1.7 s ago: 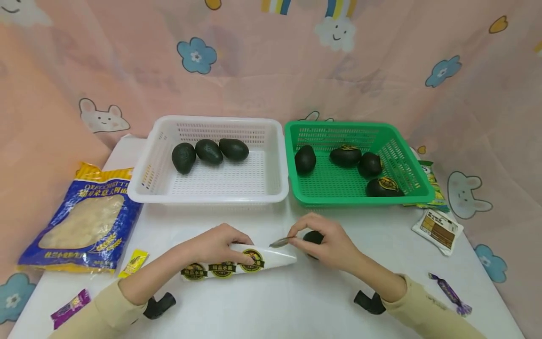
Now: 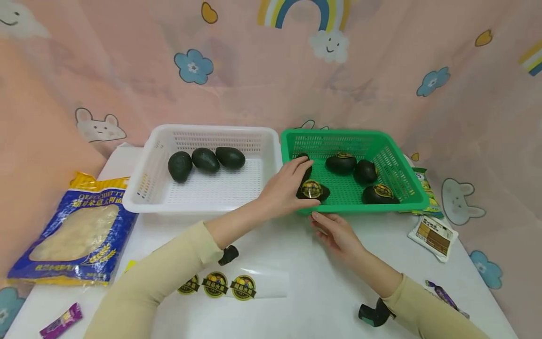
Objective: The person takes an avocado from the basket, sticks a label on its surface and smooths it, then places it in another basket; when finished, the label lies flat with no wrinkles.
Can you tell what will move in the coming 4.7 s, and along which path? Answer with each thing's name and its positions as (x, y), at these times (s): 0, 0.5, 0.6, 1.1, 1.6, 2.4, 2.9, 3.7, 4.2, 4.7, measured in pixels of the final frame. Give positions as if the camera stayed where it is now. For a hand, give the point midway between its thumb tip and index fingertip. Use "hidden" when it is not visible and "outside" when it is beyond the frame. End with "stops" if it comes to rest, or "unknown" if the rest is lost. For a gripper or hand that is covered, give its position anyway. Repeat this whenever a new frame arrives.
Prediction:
dark green avocado: (313, 192) (348, 184) stops
dark green avocado: (230, 157) (230, 157) (230, 157) (228, 165) (243, 175) (306, 253) stops
white label backing sheet: (233, 282) (233, 282) (233, 282) (233, 282) (233, 282) (233, 280) (237, 276) (229, 271) (238, 274) (238, 274)
round black and gold label: (312, 189) (324, 188) (327, 188) (340, 187) stops
round black and gold label: (243, 287) (243, 287) (243, 287) (243, 287) (243, 287) (243, 287) (249, 279) (245, 264) (289, 243) (310, 253)
left hand: (318, 183) (245, 215) (238, 212) (238, 213) (237, 213) (240, 263) (237, 270) (232, 267) (281, 248) (298, 255)
right hand: (314, 215) (261, 185) (239, 163) (224, 164) (242, 182) (301, 255) (262, 268) (254, 263) (293, 237) (321, 245)

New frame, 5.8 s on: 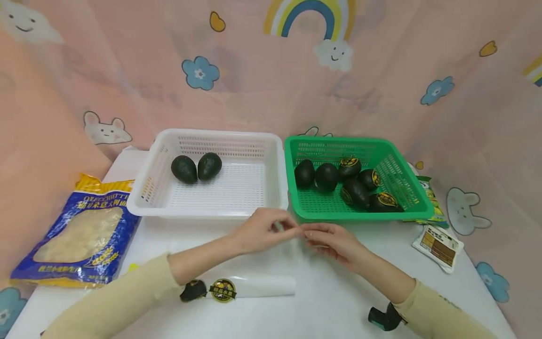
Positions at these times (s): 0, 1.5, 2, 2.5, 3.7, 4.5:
dark green avocado: (209, 166) (302, 246) (312, 259) (317, 255) (317, 255) (308, 250)
white label backing sheet: (241, 286) (241, 286) (240, 283) (248, 276) stops
round black and gold label: (223, 290) (223, 290) (224, 289) (236, 276) (314, 252) (302, 249)
round black and gold label: hidden (193, 290) (193, 290) (206, 280) (206, 269) (206, 269)
left hand: (300, 230) (233, 221) (233, 262) (221, 282) (304, 256) (308, 251)
right hand: (305, 230) (291, 249) (305, 260) (254, 270) (327, 254) (318, 228)

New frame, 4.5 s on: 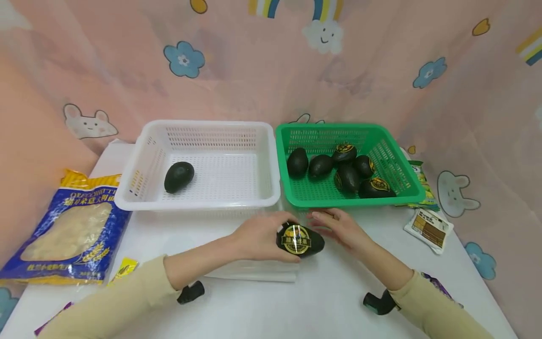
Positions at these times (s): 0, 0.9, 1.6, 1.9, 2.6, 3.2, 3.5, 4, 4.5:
dark green avocado: (301, 240) (309, 182) stops
dark green avocado: (179, 177) (179, 177) (173, 189) (195, 184) (317, 242) (316, 244) (320, 247) stops
white label backing sheet: (245, 269) (245, 269) (245, 269) (245, 269) (245, 269) (245, 270) (255, 271) (255, 275) (281, 274)
round black and gold label: (296, 239) (315, 182) stops
round black and gold label: (201, 261) (201, 261) (201, 261) (201, 261) (201, 261) (202, 259) (218, 259) (267, 233) (318, 245)
left hand: (301, 240) (235, 218) (214, 212) (215, 212) (216, 210) (206, 263) (219, 264) (214, 273) (305, 248)
right hand: (311, 217) (259, 203) (165, 187) (189, 188) (315, 243) (300, 244) (247, 258) (277, 235) (328, 246)

